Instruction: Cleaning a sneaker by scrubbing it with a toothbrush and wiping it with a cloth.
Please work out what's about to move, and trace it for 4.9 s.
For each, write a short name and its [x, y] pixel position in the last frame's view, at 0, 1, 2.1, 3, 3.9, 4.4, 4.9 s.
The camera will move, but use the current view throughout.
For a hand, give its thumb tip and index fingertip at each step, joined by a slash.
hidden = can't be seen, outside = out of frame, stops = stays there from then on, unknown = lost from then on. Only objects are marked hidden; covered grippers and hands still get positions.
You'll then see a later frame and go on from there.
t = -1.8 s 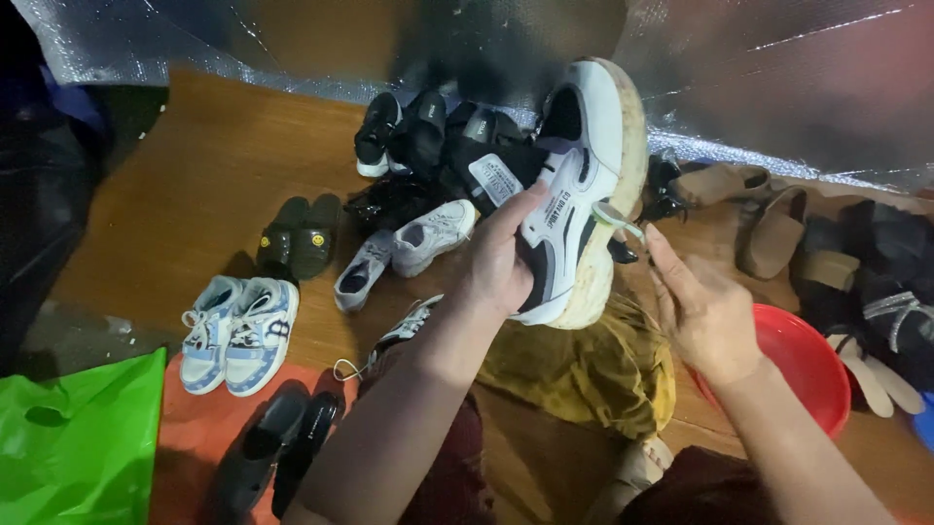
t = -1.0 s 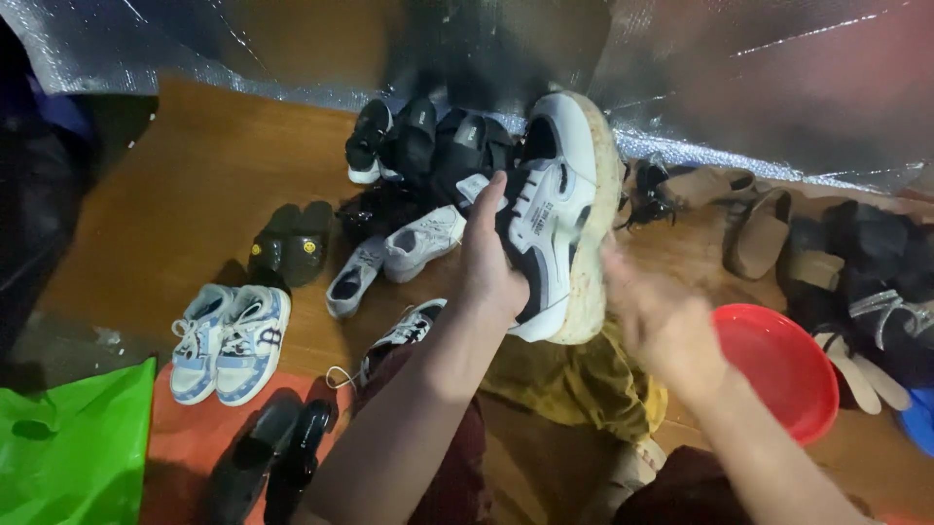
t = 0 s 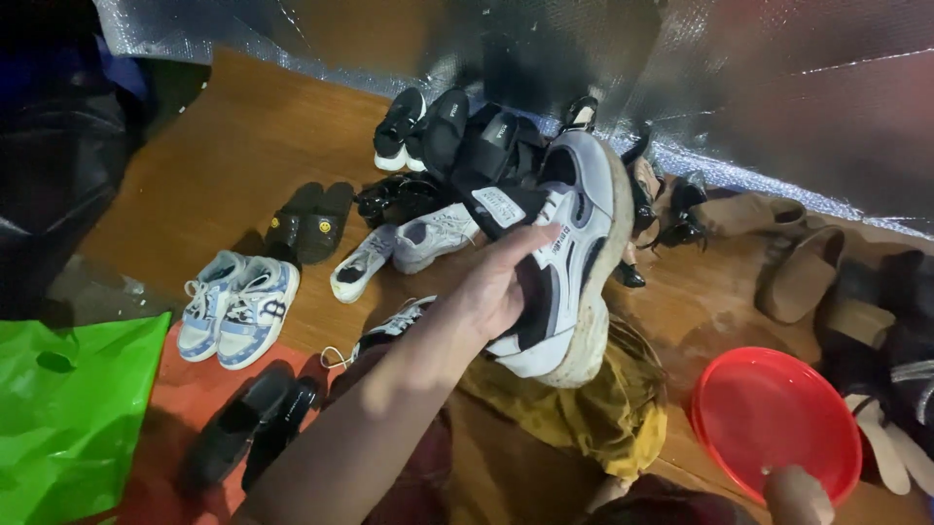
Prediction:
white and black chunky sneaker: [575, 260] [555, 225] [551, 249] [541, 238] [556, 255] [560, 250] [558, 238]
pale green toothbrush: [811, 319] [778, 324] [615, 239] [596, 309] [655, 206] [650, 253] [591, 327]
left hand: [548, 235]/[570, 224] [516, 223]/[537, 214] [498, 212]/[519, 208] [496, 216]/[521, 212] [500, 213]/[520, 220] [502, 210]/[522, 209] [503, 211]/[523, 212]
right hand: [760, 463]/[776, 499] [783, 395]/[778, 366] [647, 294]/[635, 234] [620, 354]/[616, 292] [661, 272]/[667, 213] [668, 300]/[665, 244] [628, 367]/[614, 309]

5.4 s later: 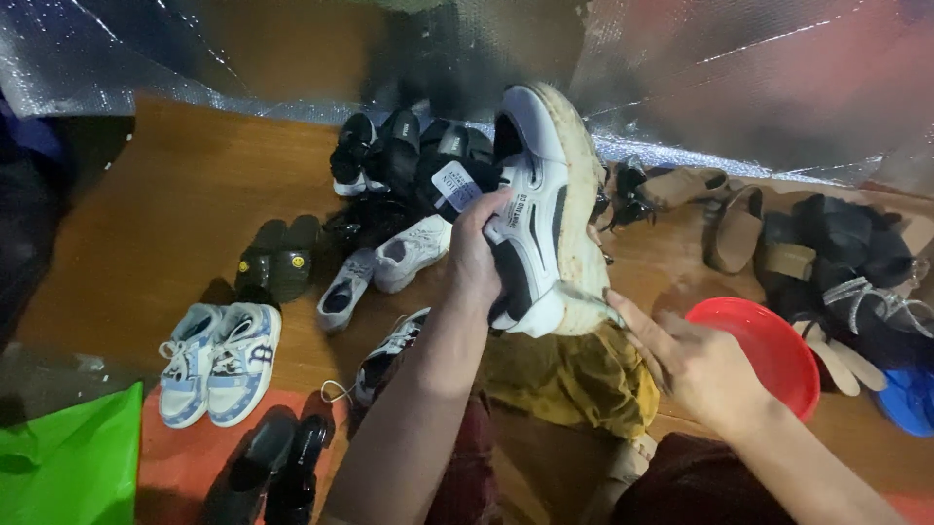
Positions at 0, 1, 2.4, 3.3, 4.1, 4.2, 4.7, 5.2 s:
white and black chunky sneaker: [549, 213] [571, 214] [539, 207] [549, 216] [542, 211] [545, 212] [540, 215] [533, 215]
pale green toothbrush: [598, 305] [663, 253] [581, 282] [579, 236] [593, 260] [591, 242] [596, 293] [582, 295]
left hand: [497, 197]/[513, 195] [517, 155]/[528, 160] [526, 196]/[520, 207] [539, 190]/[528, 198] [527, 185]/[504, 193] [531, 184]/[508, 192] [511, 185]/[508, 195] [517, 184]/[499, 204]
right hand: [640, 337]/[619, 288] [644, 273]/[631, 260] [621, 324]/[594, 282] [616, 291]/[587, 247] [632, 312]/[609, 267] [629, 290]/[606, 246] [636, 343]/[618, 293] [621, 339]/[594, 297]

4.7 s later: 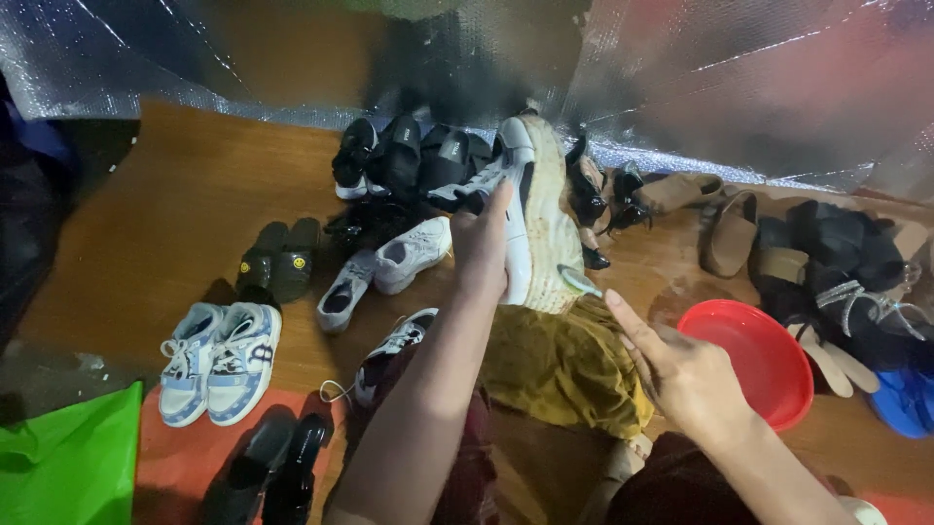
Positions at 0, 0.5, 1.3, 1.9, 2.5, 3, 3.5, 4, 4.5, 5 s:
white and black chunky sneaker: [536, 213] [529, 213] [538, 214] [528, 217] [533, 233] [534, 236] [541, 242] [542, 240] [584, 230] [568, 238]
pale green toothbrush: [591, 289] [577, 291] [566, 250] [563, 282] [562, 298] [572, 317] [597, 248] [659, 291] [678, 251] [596, 263]
left hand: [507, 183]/[504, 194] [514, 182]/[495, 202] [520, 195]/[524, 195] [501, 199]/[506, 199] [493, 203]/[501, 214] [487, 204]/[501, 205] [508, 188]/[503, 211] [503, 193]/[507, 203] [614, 263]/[592, 242] [539, 203]/[562, 222]
right hand: [630, 337]/[612, 288] [615, 334]/[589, 292] [582, 335]/[581, 265] [572, 368]/[576, 292] [572, 384]/[577, 314] [575, 401]/[585, 339] [591, 330]/[602, 262] [610, 320]/[669, 281] [687, 250]/[644, 265] [591, 326]/[617, 265]

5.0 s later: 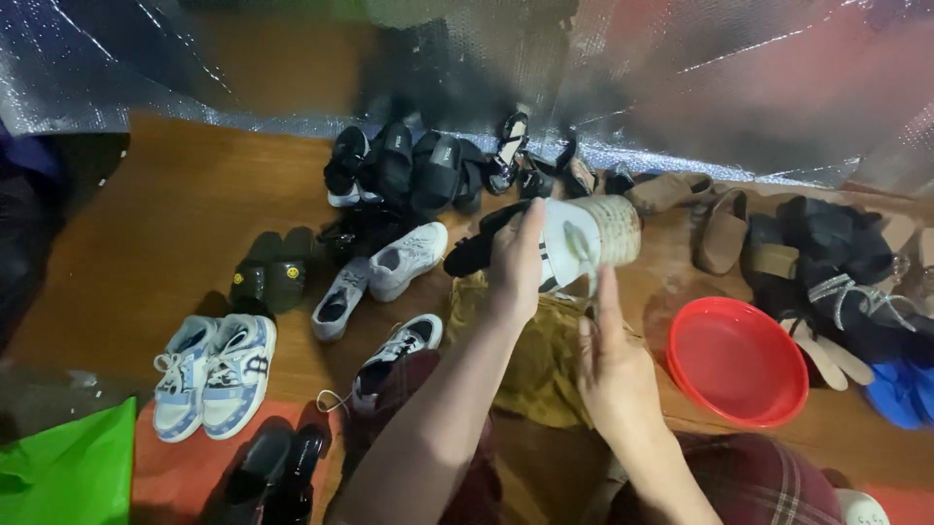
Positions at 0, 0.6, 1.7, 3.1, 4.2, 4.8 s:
white and black chunky sneaker: [562, 241] [548, 228] [556, 245] [548, 240] [538, 244] [536, 224]
pale green toothbrush: [590, 265] [577, 253] [605, 264] [570, 290] [547, 292] [552, 301]
left hand: [532, 207]/[555, 224] [530, 209]/[553, 225] [548, 199]/[551, 204] [505, 205]/[521, 204] [491, 206]/[502, 202] [485, 199]/[499, 190]
right hand: [586, 329]/[611, 267] [585, 328]/[602, 261] [589, 321]/[613, 262] [557, 347]/[582, 297] [544, 342]/[562, 298] [538, 347]/[566, 298]

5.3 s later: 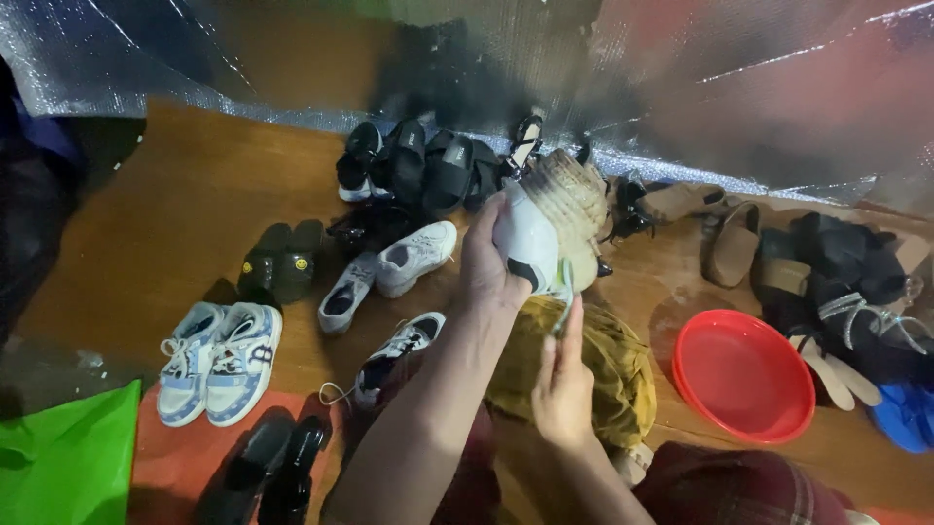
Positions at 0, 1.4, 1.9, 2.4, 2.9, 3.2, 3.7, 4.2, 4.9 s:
white and black chunky sneaker: [549, 227] [603, 289] [584, 290] [573, 293] [570, 279] [546, 270] [549, 284] [533, 265] [505, 286]
pale green toothbrush: [565, 302] [718, 227] [675, 241] [665, 242] [664, 214] [616, 239] [632, 218] [624, 245] [621, 255]
left hand: [494, 203]/[510, 194] [622, 305]/[586, 304] [600, 252]/[569, 264] [592, 244]/[567, 264] [592, 236]/[562, 258] [570, 204]/[535, 200] [575, 212]/[546, 214] [553, 240]/[524, 246] [520, 262]/[503, 270]
right hand: [552, 346]/[585, 301] [642, 259]/[678, 226] [679, 290]/[680, 249] [681, 253]/[666, 278] [670, 240]/[676, 237] [646, 258]/[631, 233] [651, 244]/[643, 215] [642, 270]/[633, 239] [640, 278]/[627, 255]

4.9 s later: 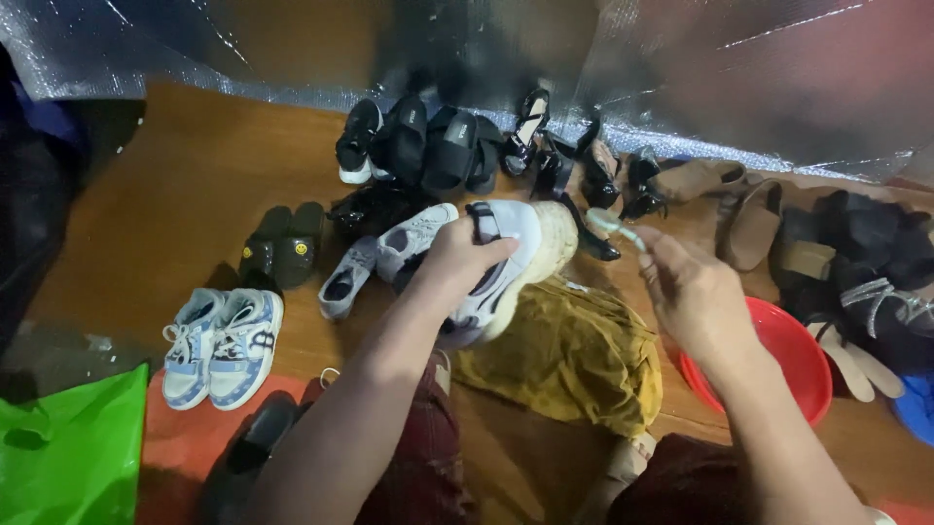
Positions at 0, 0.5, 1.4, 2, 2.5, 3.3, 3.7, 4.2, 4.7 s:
white and black chunky sneaker: [504, 268] [529, 259] [514, 269] [515, 274] [510, 265] [527, 254] [524, 260] [512, 251] [523, 268]
pale green toothbrush: [628, 235] [609, 235] [584, 252] [581, 257] [588, 234] [604, 221] [565, 249] [735, 258] hidden
left hand: [519, 243]/[502, 251] [539, 208]/[512, 223] [514, 185]/[504, 195] [516, 185]/[503, 197] [501, 183]/[491, 190] [534, 181]/[516, 187] [526, 182]/[511, 186] [496, 185]/[498, 179] [533, 178]/[520, 187]
right hand: [648, 260]/[634, 235] [620, 253]/[624, 246] [601, 264]/[619, 276] [601, 264]/[612, 265] [602, 252]/[614, 254] [610, 232]/[619, 243] [589, 261]/[606, 273] [746, 298]/[739, 283] [684, 523]/[681, 504]

